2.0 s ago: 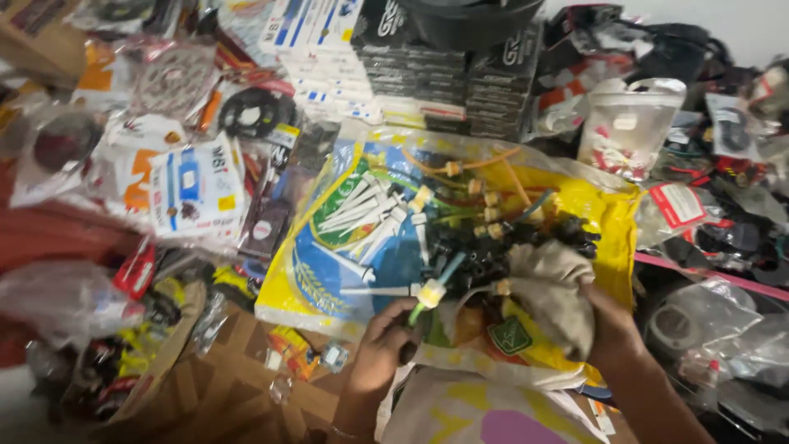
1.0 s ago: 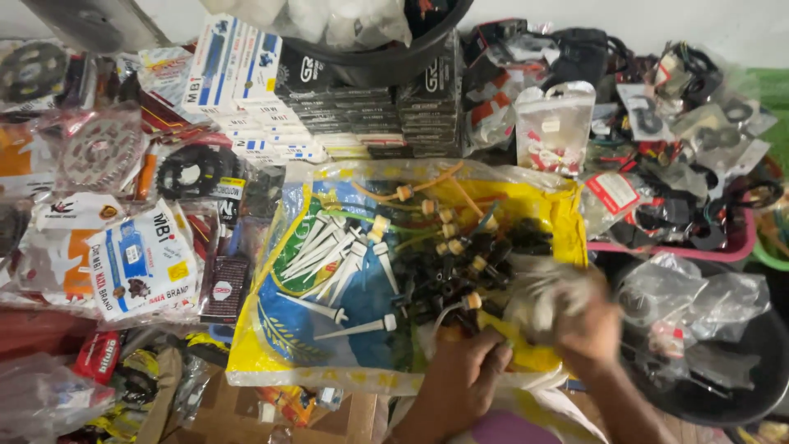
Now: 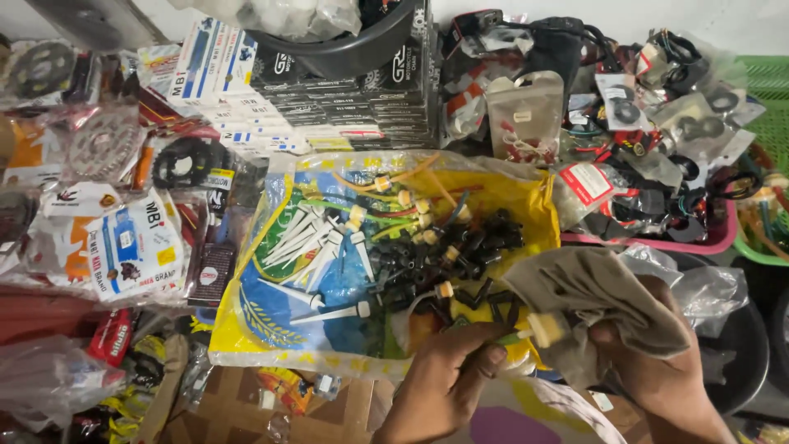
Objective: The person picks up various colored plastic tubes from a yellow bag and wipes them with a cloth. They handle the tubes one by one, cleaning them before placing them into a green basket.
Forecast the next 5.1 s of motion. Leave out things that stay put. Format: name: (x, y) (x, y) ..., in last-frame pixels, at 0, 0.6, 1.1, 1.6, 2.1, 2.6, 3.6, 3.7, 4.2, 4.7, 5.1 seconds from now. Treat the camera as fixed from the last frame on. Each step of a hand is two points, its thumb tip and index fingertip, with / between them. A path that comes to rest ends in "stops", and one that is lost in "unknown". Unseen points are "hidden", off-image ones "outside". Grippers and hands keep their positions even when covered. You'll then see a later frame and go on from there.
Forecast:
grey-beige cloth: (594, 300) (568, 328) (555, 360) (557, 358) (630, 259) (475, 332) (508, 277) stops
fuel filter with green and blue tubes: (545, 329) (512, 348) (495, 334) (476, 320) (458, 307) (446, 339) (391, 323) (401, 318) (426, 327) (440, 325) (483, 335)
left hand: (496, 352)/(503, 346) (497, 367)/(504, 363) (497, 382)/(500, 379) (494, 376)/(495, 373) (452, 333)/(460, 320) (468, 355)/(464, 338) (403, 331)/(414, 310) (412, 327)/(425, 311) (433, 334)/(441, 317) (450, 334)/(446, 316) (494, 357)/(491, 329)
right hand: (591, 337)/(609, 289) (565, 363)/(573, 333) (569, 403)/(559, 362) (547, 381)/(552, 347) (673, 262)/(643, 231) (478, 349)/(458, 307) (519, 322)/(511, 286) (525, 320)/(509, 300) (514, 342)/(501, 324) (519, 344)/(513, 338) (514, 346)/(511, 344)

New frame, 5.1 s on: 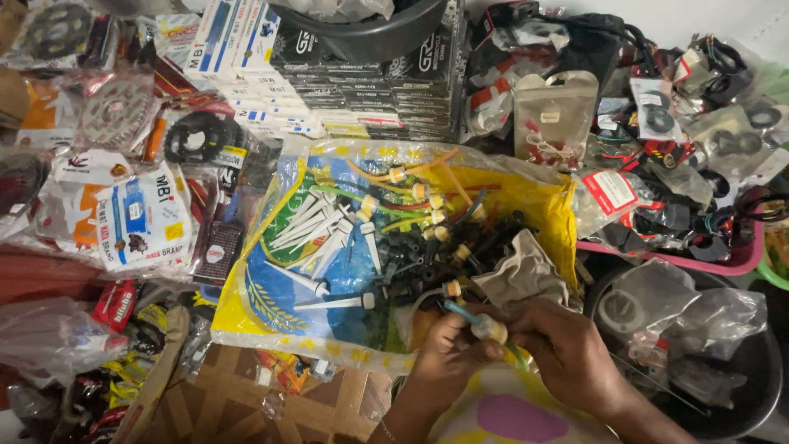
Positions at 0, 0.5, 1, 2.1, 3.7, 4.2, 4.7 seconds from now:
fuel filter with green and blue tubes: (489, 329) (492, 330) (498, 351) (519, 372) hidden hidden hidden
left hand: (499, 352)/(498, 324) (485, 348)/(491, 324) (501, 382)/(508, 340) (505, 379)/(507, 355) (469, 360)/(480, 337) (529, 384)/(536, 360) (573, 406)/(570, 387)
right hand: (520, 342)/(518, 340) (519, 339)/(514, 335) (522, 339)/(515, 328) (534, 359)/(528, 355) outside outside (726, 281)/(724, 258)

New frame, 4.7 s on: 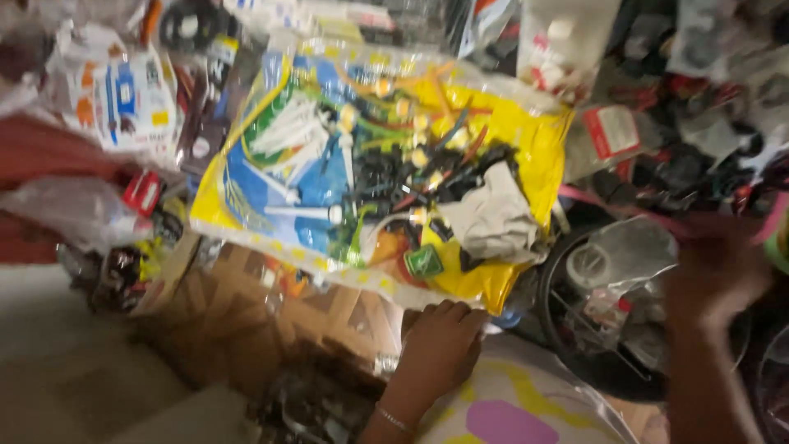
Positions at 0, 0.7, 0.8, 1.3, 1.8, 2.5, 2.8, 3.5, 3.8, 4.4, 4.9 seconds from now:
grey-beige cloth: (493, 218) (470, 228) (476, 223) (502, 233) (503, 207) (538, 166) (562, 179) (454, 236) (448, 264) (471, 268) (521, 291)
fuel filter with two blue tubes: (419, 158) (419, 158) (419, 158) (419, 158) (419, 158) (372, 145) (346, 138) (406, 231) (413, 268) (400, 280) (453, 261)
left hand: (478, 339)/(481, 323) (437, 310)/(444, 299) (419, 292)/(428, 280) (365, 199)/(366, 171) (368, 187)/(368, 176) (428, 167)/(435, 142) (346, 140)/(362, 130) (376, 231)/(380, 218) (385, 268)/(385, 259) (363, 292)/(364, 279) (348, 274)/(342, 237)
right hand: (686, 256)/(691, 232) (472, 255)/(473, 219) (483, 249)/(478, 218) (532, 242)/(502, 214) (516, 212)/(513, 172) (541, 163)/(547, 110) (561, 179)/(559, 117) (433, 257)/(440, 226) (442, 286)/(442, 255) (496, 297)/(488, 256) (531, 286)/(524, 259)

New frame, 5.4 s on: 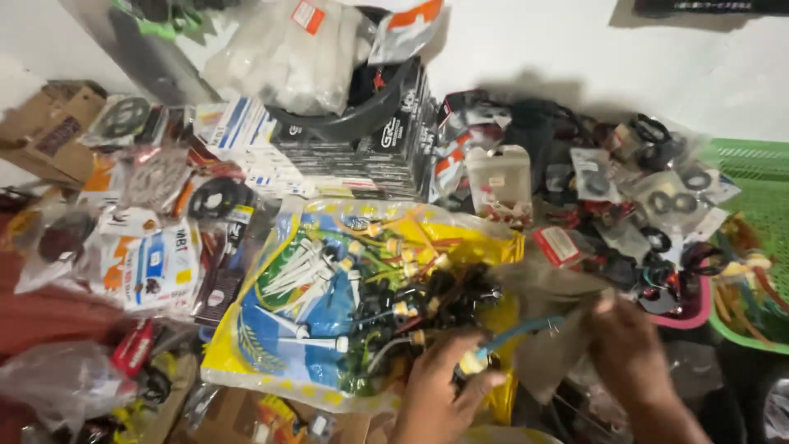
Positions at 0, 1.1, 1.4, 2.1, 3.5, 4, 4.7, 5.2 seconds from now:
grey-beige cloth: (552, 321) (522, 371) (525, 373) (540, 389) (535, 396) (534, 398) (535, 380) outside
fuel filter with two blue tubes: (473, 361) (488, 362) (492, 362) (505, 381) (498, 374) (497, 382) (481, 336) outside
left hand: (498, 376)/(486, 335) (490, 387)/(478, 346) (501, 388)/(484, 344) (510, 413)/(494, 360) (497, 391)/(493, 359) (497, 393)/(488, 369) (488, 357)/(471, 340) (482, 356)/(489, 345)
right hand: (601, 307)/(582, 311) (520, 342)/(504, 334) (515, 359)/(505, 337) (518, 366)/(522, 371) (514, 363)/(512, 365) (511, 372)/(518, 373) (516, 392)/(504, 338) outside

